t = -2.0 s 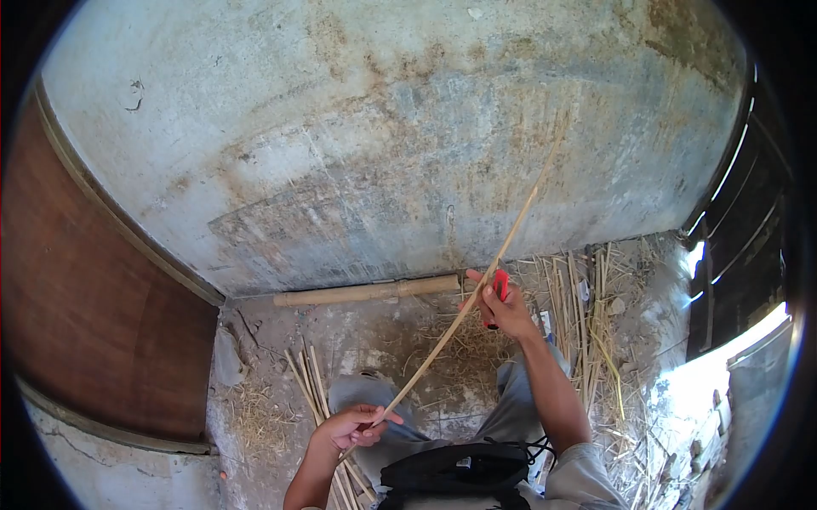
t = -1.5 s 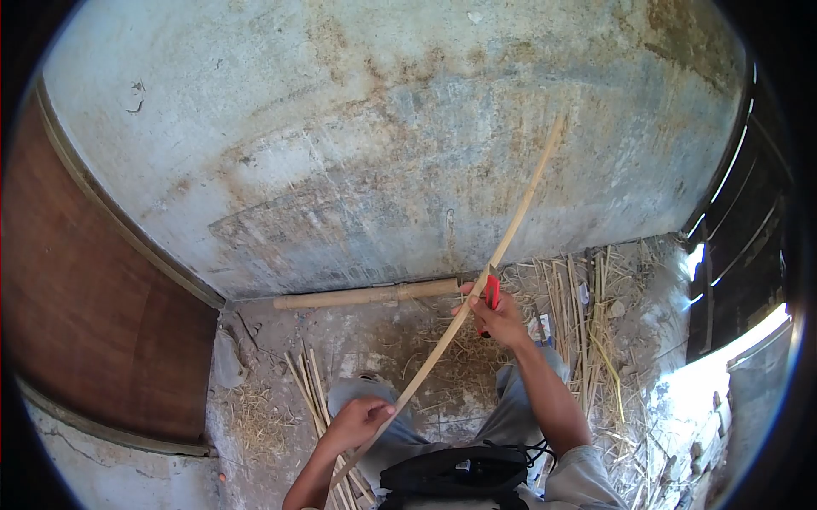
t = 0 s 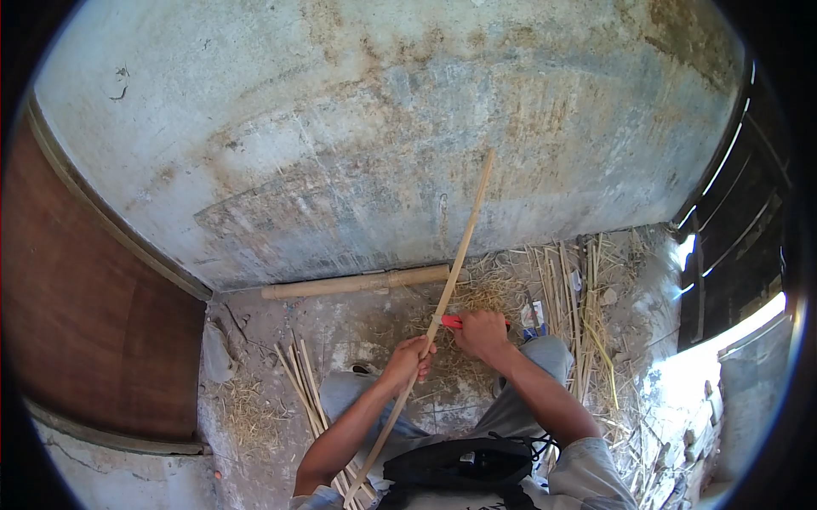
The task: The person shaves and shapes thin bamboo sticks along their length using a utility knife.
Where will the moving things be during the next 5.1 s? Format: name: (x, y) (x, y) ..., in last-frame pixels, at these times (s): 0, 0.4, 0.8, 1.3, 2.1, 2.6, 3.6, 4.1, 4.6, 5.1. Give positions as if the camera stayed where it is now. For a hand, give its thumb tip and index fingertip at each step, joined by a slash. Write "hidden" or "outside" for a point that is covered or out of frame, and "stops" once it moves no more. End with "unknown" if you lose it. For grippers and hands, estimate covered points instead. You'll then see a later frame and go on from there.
red utility knife: (463, 323) (464, 320) (466, 320) (478, 303) (452, 345) (453, 340) (456, 337) (454, 335) (456, 332) (468, 335)
left hand: (424, 336)/(434, 350) (429, 337)/(437, 353) (433, 338)/(441, 347) (429, 337)/(438, 350) (417, 354)/(427, 366) (421, 345)/(433, 353) stops
right hand: (458, 329)/(466, 324) (459, 324)/(467, 321) (463, 325)/(472, 324) (474, 300)/(486, 300) (444, 350)/(450, 342) (446, 344)/(452, 336) (449, 340)/(455, 333) (448, 337)/(454, 329) (447, 336)/(454, 327) (466, 330)/(466, 326)

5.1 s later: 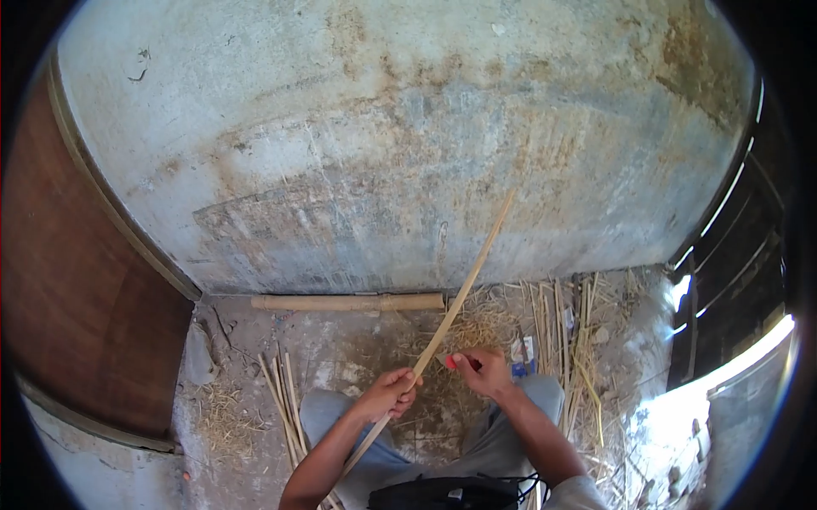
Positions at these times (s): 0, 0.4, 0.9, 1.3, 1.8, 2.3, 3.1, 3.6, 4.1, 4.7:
long thin bamboo strip: (435, 340) (435, 326) (438, 323) (441, 341) (436, 347) (420, 356) (392, 384) (392, 383) (404, 376) (413, 381)
red utility knife: (460, 363) (471, 350) (492, 360) (508, 372) (510, 375) (467, 365) (458, 365) (423, 390) (423, 391) (432, 396)
left hand: (412, 373)/(420, 384) (412, 371)/(420, 382) (411, 375)/(420, 385) (413, 391)/(422, 400) (409, 398)/(419, 406) (402, 392)/(415, 399) (385, 399)/(399, 402) (386, 398)/(400, 396) (393, 401)/(408, 403) (403, 402)/(417, 405)
right hand: (457, 358)/(458, 355) (465, 348)/(464, 350) (492, 350)/(490, 359) (508, 366)/(503, 377) (513, 367)/(502, 383) (462, 363)/(462, 360) (454, 370)/(455, 356) (420, 396)/(419, 381) (422, 397)/(424, 382) (428, 400)/(430, 389)

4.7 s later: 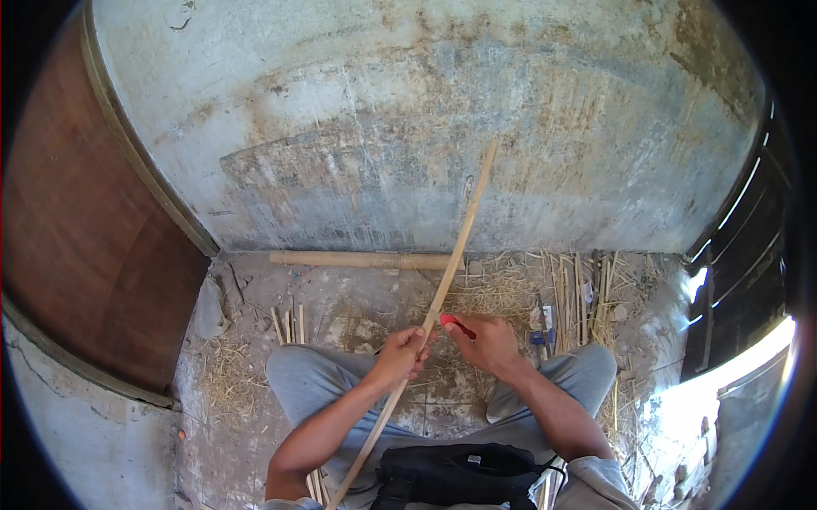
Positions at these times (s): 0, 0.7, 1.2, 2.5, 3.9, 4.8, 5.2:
long thin bamboo strip: (435, 309) (430, 301) (438, 311) (453, 322) (458, 300) stops
red utility knife: (456, 324) (447, 318) (468, 301) (522, 264) (477, 279) (465, 324) (469, 320)
left hand: (424, 331)/(438, 338) (412, 335)/(422, 346) (418, 339)/(426, 351) (419, 357)/(425, 372) (444, 330)/(447, 323) (431, 339)/(442, 348) (432, 343)/(439, 357)
right hand: (451, 327)/(454, 317) (443, 323)/(453, 314) (458, 308)/(469, 304) (513, 265)/(519, 266) (460, 286)/(460, 296) (463, 326)/(464, 319) (470, 322)/(475, 318)

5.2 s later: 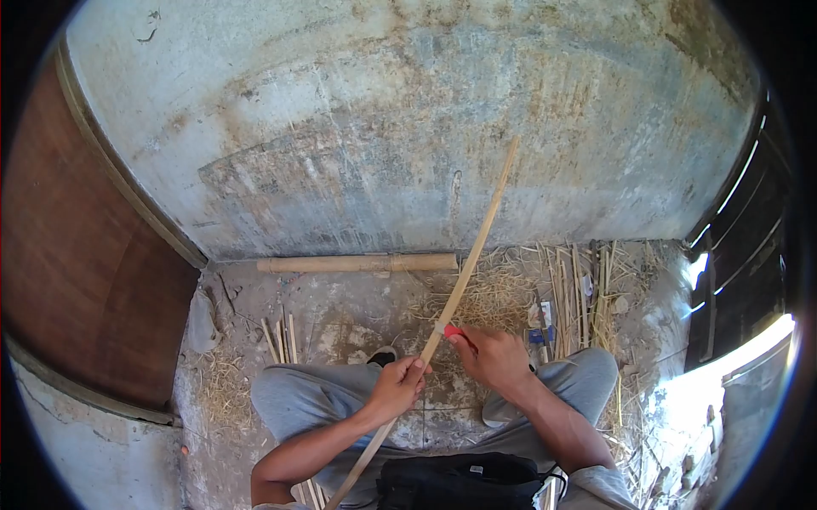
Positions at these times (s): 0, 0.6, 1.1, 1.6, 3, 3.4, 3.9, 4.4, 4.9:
long thin bamboo strip: (447, 315) (450, 318) (434, 348) (436, 354) (424, 338) (430, 358) (418, 363) (411, 371) (436, 382)
red utility knife: (460, 335) (484, 303) (494, 288) (523, 268) (440, 356) (477, 313) (471, 308) (470, 304) (518, 276)
left hand: (421, 361)/(430, 375) (410, 383)/(412, 397) (375, 432)/(381, 444) (360, 448)/(366, 451) (394, 412)/(398, 412) (387, 437)/(390, 431) (374, 445)/(374, 439) (369, 448)/(369, 444) (356, 470)/(353, 456)
right hand: (461, 339)/(467, 332) (482, 304)/(487, 303) (492, 290)/(501, 295) (516, 271)/(522, 276) (443, 357)/(451, 352) (475, 315)/(482, 316) (469, 309)/(475, 308) (467, 307)/(478, 309) (511, 277)/(518, 289)

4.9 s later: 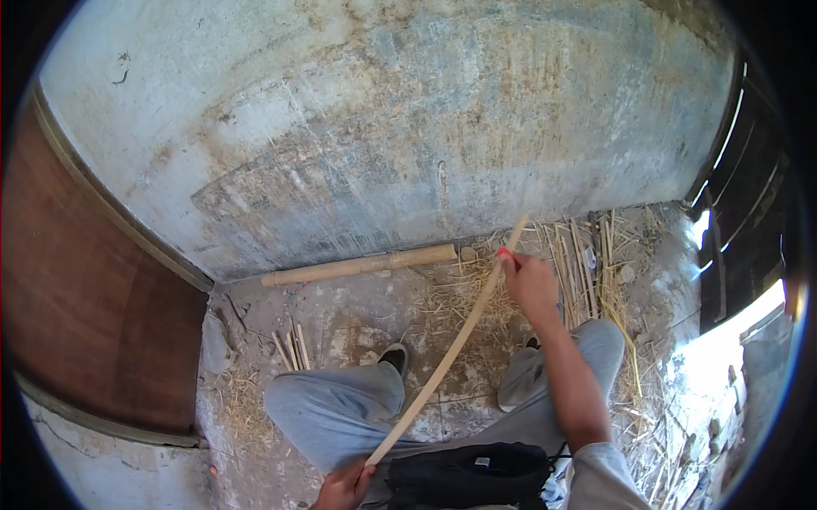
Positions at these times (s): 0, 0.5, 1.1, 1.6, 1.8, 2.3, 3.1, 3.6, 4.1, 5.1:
long thin bamboo strip: (439, 374) (407, 337) (461, 303) (447, 315) (437, 312) (420, 302) (430, 306) (436, 311) (421, 310) (432, 311)
red utility knife: (508, 258) (477, 280) (502, 262) (480, 277) (463, 288) (452, 295) (453, 296) (460, 295) (444, 337) (458, 296)
left hand: (369, 468)/(366, 455) (365, 443)/(361, 440) (440, 371)/(428, 346) (444, 347)/(439, 331) (432, 338)/(427, 320) (417, 324)/(420, 328) (423, 329)/(434, 328) (431, 349)/(439, 351) (426, 343)/(434, 342) (426, 350)/(432, 354)
right hand: (500, 260)/(510, 271) (457, 284)/(461, 294) (483, 257)/(478, 271) (455, 283)/(470, 291) (445, 291)/(458, 291) (449, 299)/(453, 287) (435, 303)/(436, 303) (449, 299)/(450, 300) (439, 341)/(439, 330) (452, 304)/(460, 296)

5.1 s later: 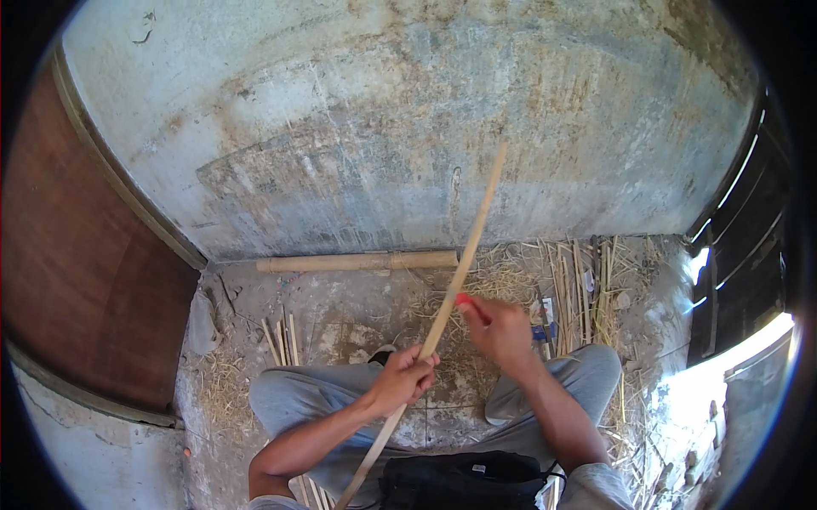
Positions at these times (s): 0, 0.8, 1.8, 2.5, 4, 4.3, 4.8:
long thin bamboo strip: (442, 317) (454, 314) (447, 316) (442, 302) (465, 312) (454, 306) (441, 301)
red utility knife: (470, 305) (495, 283) (491, 287) (469, 307) (542, 259) (499, 286) (457, 327)
left hand: (431, 357)/(437, 361) (435, 364)/(439, 370) (428, 360)/(434, 364) (420, 347)/(427, 356) (429, 364)/(431, 372) (425, 353)/(430, 364) (420, 341)/(428, 352)
right hand: (464, 313)/(471, 305) (492, 284)/(499, 279) (486, 289)/(487, 278) (462, 311)/(472, 302) (534, 257)/(537, 257) (490, 289)/(495, 282) (450, 333)/(459, 327)

